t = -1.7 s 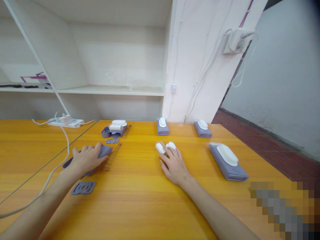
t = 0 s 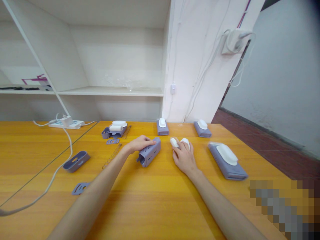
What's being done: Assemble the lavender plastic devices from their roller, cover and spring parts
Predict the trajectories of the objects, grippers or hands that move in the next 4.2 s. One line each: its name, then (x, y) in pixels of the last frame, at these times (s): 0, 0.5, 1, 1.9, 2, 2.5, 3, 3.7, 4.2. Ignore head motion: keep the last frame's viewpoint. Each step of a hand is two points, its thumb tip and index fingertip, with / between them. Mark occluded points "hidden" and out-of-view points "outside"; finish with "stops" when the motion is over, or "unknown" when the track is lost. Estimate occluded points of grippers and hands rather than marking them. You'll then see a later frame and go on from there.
white roller: (174, 143) (171, 148) (173, 151) (175, 151) (175, 151) (174, 149) (173, 147) (172, 148) (173, 153)
left hand: (157, 143)/(151, 149) (152, 142)/(148, 145) (162, 154)/(156, 142) (164, 160)/(162, 145) stops
right hand: (175, 152)/(173, 149) (173, 153)/(172, 144) (173, 151)/(174, 148) (174, 150)/(176, 148) (174, 150)/(176, 148) (175, 147)/(174, 140) (173, 149)/(171, 143) (171, 149)/(174, 147) (174, 152)/(173, 151)

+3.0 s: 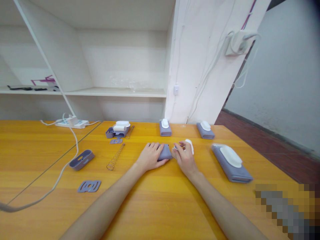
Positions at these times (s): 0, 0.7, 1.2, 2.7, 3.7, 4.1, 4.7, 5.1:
right hand: (176, 150)/(174, 144) (174, 149)/(177, 148) (178, 153)/(176, 151) (172, 150)/(177, 140) (169, 144)/(171, 140) (169, 146)/(170, 141) (164, 157)/(167, 142) (164, 157)/(166, 143)

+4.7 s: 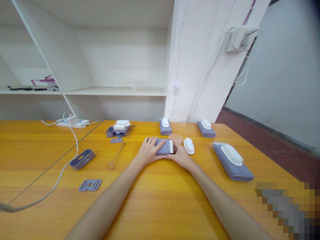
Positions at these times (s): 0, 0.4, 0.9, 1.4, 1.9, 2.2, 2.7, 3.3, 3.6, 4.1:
lavender plastic device body: (160, 147) (160, 147) (157, 143) (157, 143) (157, 143) (157, 142) (156, 141) (159, 147) stops
white roller: (171, 147) (171, 146) (167, 139) (166, 139) (166, 139) (166, 139) (164, 136) (170, 146) stops
clear plastic cap: (176, 139) (176, 139) (176, 139) (175, 138) (173, 142) (172, 140) (169, 147) (171, 148) stops
left hand: (166, 157)/(165, 140) (166, 157)/(165, 141) (163, 151)/(160, 135) (163, 150)/(160, 135) (163, 149)/(159, 135) (163, 149)/(159, 135) (161, 147)/(157, 133) (165, 156)/(165, 140) stops
right hand: (165, 156)/(167, 141) (164, 156)/(166, 142) (178, 142)/(177, 143) (178, 145)/(181, 139) (178, 147)/(177, 143) (176, 149)/(172, 141) (170, 149)/(172, 146) (174, 141)/(176, 145) stops

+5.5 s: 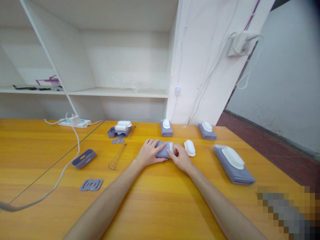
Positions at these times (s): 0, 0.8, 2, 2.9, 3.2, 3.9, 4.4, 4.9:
white oval cover: (190, 148) (190, 148) (172, 144) (167, 144) stops
left hand: (166, 160)/(166, 144) (166, 158)/(165, 145) (166, 156)/(167, 142) (166, 157)/(164, 139) (165, 153)/(163, 139) (160, 147)/(160, 140) stops
right hand: (169, 150)/(176, 154) (170, 149)/(173, 153) (176, 147)/(174, 139) (172, 148)/(177, 135) (171, 148)/(171, 140) (168, 148)/(170, 142) stops

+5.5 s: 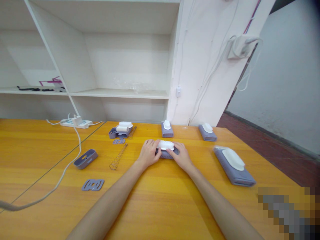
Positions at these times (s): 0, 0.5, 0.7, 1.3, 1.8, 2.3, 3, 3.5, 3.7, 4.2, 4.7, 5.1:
left hand: (160, 149)/(161, 142) (160, 147)/(161, 142) (160, 146)/(160, 141) (161, 147)/(160, 140) (158, 145)/(159, 140) (158, 147)/(159, 141) (163, 151)/(163, 142) (162, 150)/(160, 139) (163, 149)/(157, 137) (165, 154)/(157, 146) stops

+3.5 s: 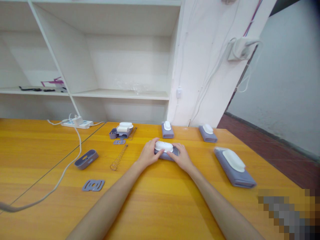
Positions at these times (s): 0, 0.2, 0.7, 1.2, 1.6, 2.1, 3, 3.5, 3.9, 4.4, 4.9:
left hand: (163, 150)/(160, 140) (163, 150)/(158, 138) (166, 155)/(158, 146) (165, 157)/(160, 146) (166, 155)/(160, 146) (165, 153)/(159, 146) (165, 153)/(160, 146) (167, 154)/(161, 143) (165, 149)/(160, 143) stops
right hand: (168, 152)/(170, 146) (168, 151)/(171, 146) (170, 151)/(171, 144) (169, 152)/(171, 145) (169, 151)/(173, 143) (168, 153)/(172, 143) (169, 152)/(173, 142) (170, 151)/(175, 141) (175, 151)/(175, 140) stops

